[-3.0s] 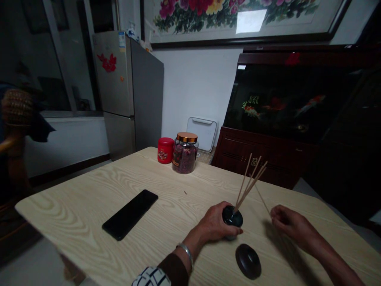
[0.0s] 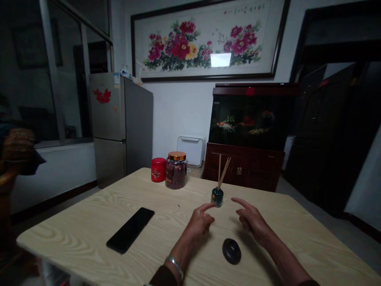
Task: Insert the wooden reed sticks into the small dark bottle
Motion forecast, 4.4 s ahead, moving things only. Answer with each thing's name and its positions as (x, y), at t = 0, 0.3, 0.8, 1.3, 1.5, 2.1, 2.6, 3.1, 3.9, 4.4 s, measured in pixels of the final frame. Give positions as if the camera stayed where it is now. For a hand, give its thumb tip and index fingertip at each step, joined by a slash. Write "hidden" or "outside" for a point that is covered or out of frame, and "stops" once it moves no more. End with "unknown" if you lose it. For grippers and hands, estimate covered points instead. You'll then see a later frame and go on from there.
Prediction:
small dark glass bottle: (217, 197) (217, 197) (217, 197) (217, 197) (217, 197) (215, 212) stops
round dark bottle lid: (232, 251) (232, 251) (232, 251) (232, 251) (232, 251) (232, 251) (232, 251) (231, 251) (219, 200) (218, 204)
bunch of wooden reed sticks: (222, 172) (222, 172) (222, 172) (222, 172) (222, 172) (222, 182) (237, 199) (236, 214) stops
left hand: (216, 215)/(216, 203) (213, 181)/(210, 155) (214, 196)/(209, 169) (215, 200)/(213, 191) (208, 209)/(208, 206) (221, 223)/(216, 202) (223, 226)/(217, 207) stops
right hand: (237, 209)/(232, 198) (276, 177)/(263, 149) (272, 196)/(255, 166) (236, 189)/(231, 182) (220, 194)/(224, 187) (212, 196)/(211, 197) (243, 204)/(245, 208) (234, 243)/(228, 229) (218, 202)/(223, 199) (214, 212)/(221, 191)

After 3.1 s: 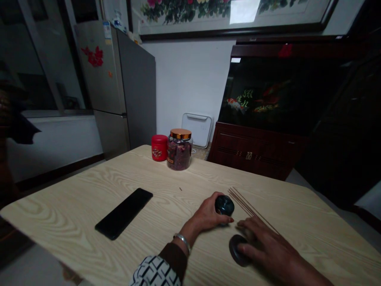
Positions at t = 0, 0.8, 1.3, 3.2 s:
round dark bottle lid: (239, 250) (230, 192) (228, 196) (228, 196)
right hand: (245, 245)/(238, 226) (230, 196)/(236, 191) (224, 208)/(234, 181) (234, 207)/(236, 200)

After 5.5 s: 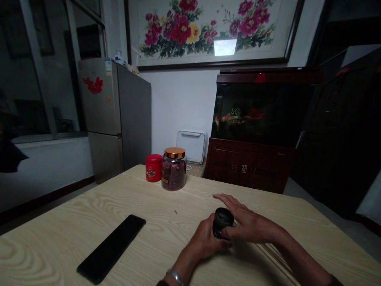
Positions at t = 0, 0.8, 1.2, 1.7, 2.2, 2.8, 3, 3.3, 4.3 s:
round dark bottle lid: (224, 218) (223, 218) (224, 218) (233, 203) (230, 274) (225, 282) stops
right hand: (226, 235)/(214, 198) (228, 238)/(212, 200) (227, 238)/(212, 199) (234, 211)/(231, 194) outside/(235, 272) (257, 237)/(256, 245) (257, 239)/(252, 243) (253, 236)/(250, 240) (231, 201)/(233, 203)

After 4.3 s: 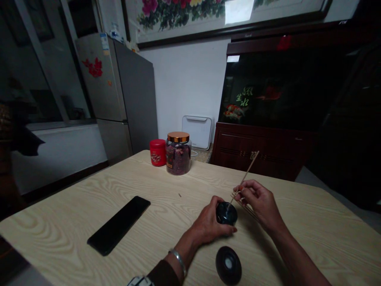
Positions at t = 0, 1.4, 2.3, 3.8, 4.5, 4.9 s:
wooden reed stick: hidden (266, 203) (254, 173) hidden hidden hidden
wooden reed stick: hidden hidden hidden (273, 176) (243, 180) hidden
right hand: (238, 186)/(241, 189) (262, 201)/(264, 207) (248, 180)/(249, 183) (279, 171)/(277, 169) (239, 188)/(239, 191) (261, 215)/(260, 215)

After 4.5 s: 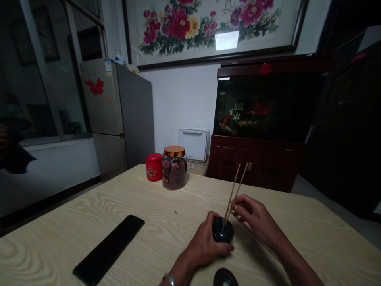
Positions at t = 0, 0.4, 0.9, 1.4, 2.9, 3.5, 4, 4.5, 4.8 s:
wooden reed stick: hidden hidden (249, 231) (262, 201) (239, 195) (239, 195) (239, 195) hidden hidden
wooden reed stick: hidden hidden hidden hidden (249, 234) (271, 190) (245, 192) hidden hidden
wooden reed stick: hidden hidden hidden hidden hidden (259, 247) (259, 247) (259, 247) (249, 234)
right hand: (232, 203)/(233, 206) (258, 231)/(257, 231) (258, 233)/(256, 234) (262, 195)/(260, 193) (258, 234)/(255, 237) (272, 187)/(273, 184) (243, 194)/(244, 192) (236, 206)/(236, 212) (260, 237)/(255, 238)

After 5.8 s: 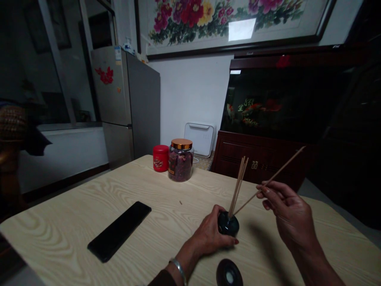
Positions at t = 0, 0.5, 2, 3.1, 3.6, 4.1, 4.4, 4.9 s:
small dark glass bottle: (228, 225) (228, 224) (226, 195) (228, 198) (228, 198) (223, 200) (220, 222) (221, 225)
bunch of wooden reed sticks: (238, 188) (238, 188) (235, 165) (237, 165) (237, 165) (233, 168) (237, 182) (262, 197)
wooden reed stick: (268, 182) (241, 186) hidden hidden hidden hidden hidden hidden
left hand: (238, 247)/(226, 216) (238, 247)/(227, 216) (218, 216)/(215, 200) (223, 214)/(216, 157) (217, 211)/(216, 202) (219, 220)/(212, 198) (231, 242)/(224, 206) (233, 244)/(225, 214)
right hand: (262, 186)/(263, 184) (235, 201)/(236, 205) (230, 200)/(233, 193) outside/(329, 155) (239, 209)/(239, 201) (218, 199)/(225, 193) (222, 206)/(219, 202) (272, 213)/(276, 220)

